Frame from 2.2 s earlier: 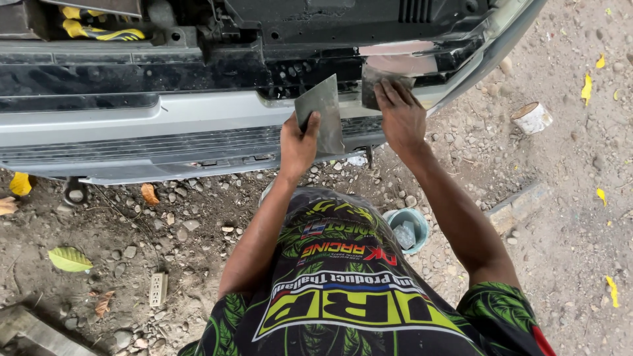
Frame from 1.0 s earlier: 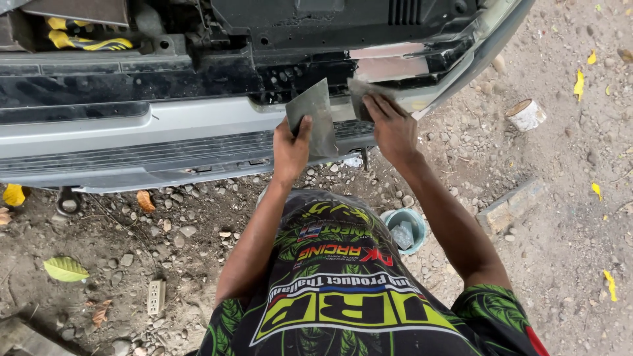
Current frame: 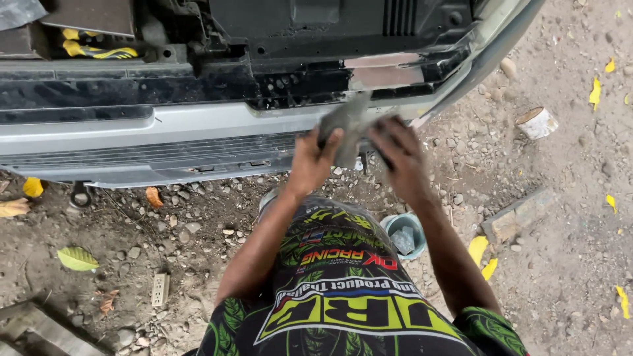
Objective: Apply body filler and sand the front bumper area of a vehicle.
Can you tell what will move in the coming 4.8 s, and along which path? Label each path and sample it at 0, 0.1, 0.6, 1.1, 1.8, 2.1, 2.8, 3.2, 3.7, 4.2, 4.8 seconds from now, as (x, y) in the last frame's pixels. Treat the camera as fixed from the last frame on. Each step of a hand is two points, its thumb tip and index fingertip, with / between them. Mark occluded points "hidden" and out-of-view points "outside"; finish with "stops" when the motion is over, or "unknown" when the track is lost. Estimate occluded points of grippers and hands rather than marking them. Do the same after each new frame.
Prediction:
large metal putty scraper: (344, 129) (339, 121) (322, 129) (302, 101) (274, 118) (277, 119) (277, 121) (278, 120) (293, 117) (289, 118) (282, 122)
small filler spreader with dark grip: (381, 133) (361, 149) (374, 148) (356, 151) (357, 93) (360, 102) (356, 91) (355, 98) (331, 144) (369, 101) (371, 91)
left hand: (339, 133)/(334, 135) (337, 130)/(334, 123) (313, 129)/(316, 129) (294, 112)/(300, 126) (268, 122)/(275, 130) (270, 123)/(276, 130) (271, 126)/(279, 134) (272, 125)/(278, 133) (288, 122)/(294, 129) (281, 118)/(285, 118) (274, 124)/(279, 126)
right hand: (373, 147)/(368, 132) (357, 158)/(345, 145) (365, 165)/(358, 150) (349, 164)/(339, 150) (360, 103)/(343, 83) (359, 116)/(345, 94) (361, 105)/(346, 79) (358, 111)/(345, 88) (325, 154)/(319, 140) (369, 124)/(364, 93) (372, 110)/(363, 80)

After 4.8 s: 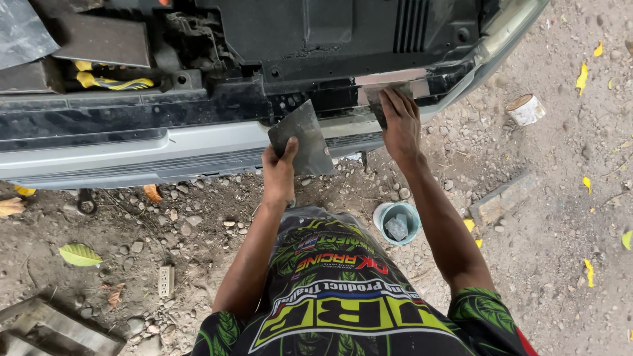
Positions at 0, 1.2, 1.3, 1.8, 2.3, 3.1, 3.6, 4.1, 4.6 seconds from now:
large metal putty scraper: (302, 138) (311, 137) (310, 138) (308, 139) (329, 145) (310, 129) (300, 141) (298, 145) (307, 141)
small filler spreader with dark grip: (389, 103) (374, 110) (373, 106) (372, 126) (365, 170) (381, 126) (369, 127) (376, 104) (368, 134)
left hand: (295, 141)/(298, 142) (305, 138)/(310, 142) (303, 138)/(308, 141) (302, 139)/(306, 137) (320, 143)/(322, 142) (304, 136)/(309, 143) (296, 146)/(298, 153) (294, 151)/(297, 162) (304, 144)/(306, 148)
right hand: (389, 121)/(382, 92) (376, 123)/(362, 102) (377, 118)/(362, 95) (365, 136)/(358, 118) (360, 193)/(359, 163) (365, 137)/(369, 117) (353, 140)/(360, 122) (354, 117)/(363, 99) (351, 145)/(360, 125)

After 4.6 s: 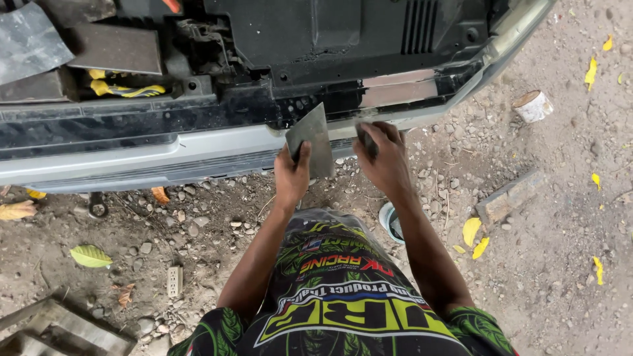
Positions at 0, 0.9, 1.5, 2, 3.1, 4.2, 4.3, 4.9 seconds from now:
large metal putty scraper: (311, 140) (316, 130) (304, 138) (305, 140) (307, 141) (353, 161) (354, 156) (410, 196)
small filler spreader with dark grip: (372, 133) (387, 129) (370, 114) (385, 102) (371, 127) (346, 120) (345, 116) (407, 149)
left hand: (307, 143)/(310, 147) (312, 137)/(315, 145) (299, 143)/(306, 148) (300, 144)/(305, 147) (303, 147)/(307, 153) (348, 153)/(350, 159) (346, 151)/(347, 156) (401, 193)/(403, 191)
right hand: (355, 145)/(363, 124) (372, 143)/(372, 122) (350, 131)/(357, 108) (362, 114)/(372, 94) (357, 140)/(364, 120) (440, 123)/(425, 114) (453, 126)/(439, 117) (455, 172)/(426, 171)

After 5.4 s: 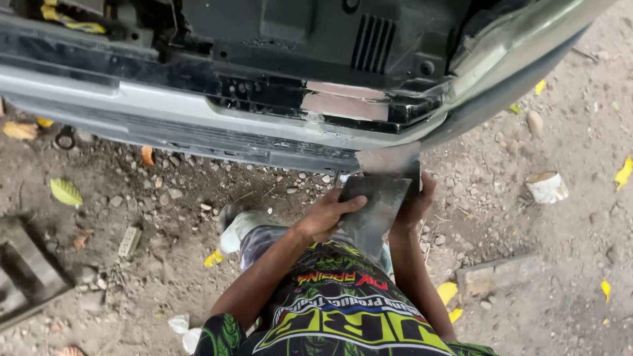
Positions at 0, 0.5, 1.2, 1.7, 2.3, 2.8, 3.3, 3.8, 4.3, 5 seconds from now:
large metal putty scraper: (371, 211) (313, 162) (295, 158) (287, 174) (296, 161) (288, 163) (290, 157) (290, 157) (266, 143) (263, 161)
small filler spreader with dark grip: (391, 164) (337, 202) (297, 208) (338, 202) (311, 211) (331, 202) (367, 187) (340, 177) (340, 153) (338, 139)
left hand: (363, 201)/(361, 208) (305, 160)/(308, 167) (286, 166)/(292, 161) (280, 175)/(285, 183) (288, 173)/(289, 172) (281, 161)/(287, 168) (284, 158)/(288, 164) (284, 161)/(284, 177) (257, 150)/(265, 163) (255, 165)/(260, 180)
right hand: (426, 172)/(406, 166) (329, 224)/(334, 199) (286, 223)/(286, 204) (326, 217)/(331, 198) (299, 225)/(302, 202) (318, 218)/(321, 196) (388, 190)/(381, 176) (326, 193)/(334, 173) (322, 162)/(332, 143) (320, 145)/(333, 133)

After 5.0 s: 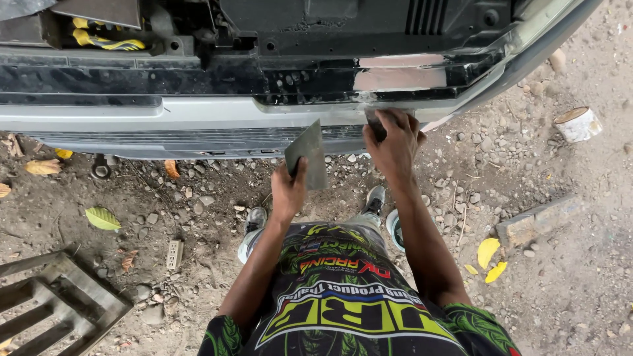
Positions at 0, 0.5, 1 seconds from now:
small filler spreader with dark grip: (384, 121) (381, 136) (383, 118)
right hand: (365, 130)/(377, 115) (364, 145)/(370, 130) (363, 129)/(375, 113)

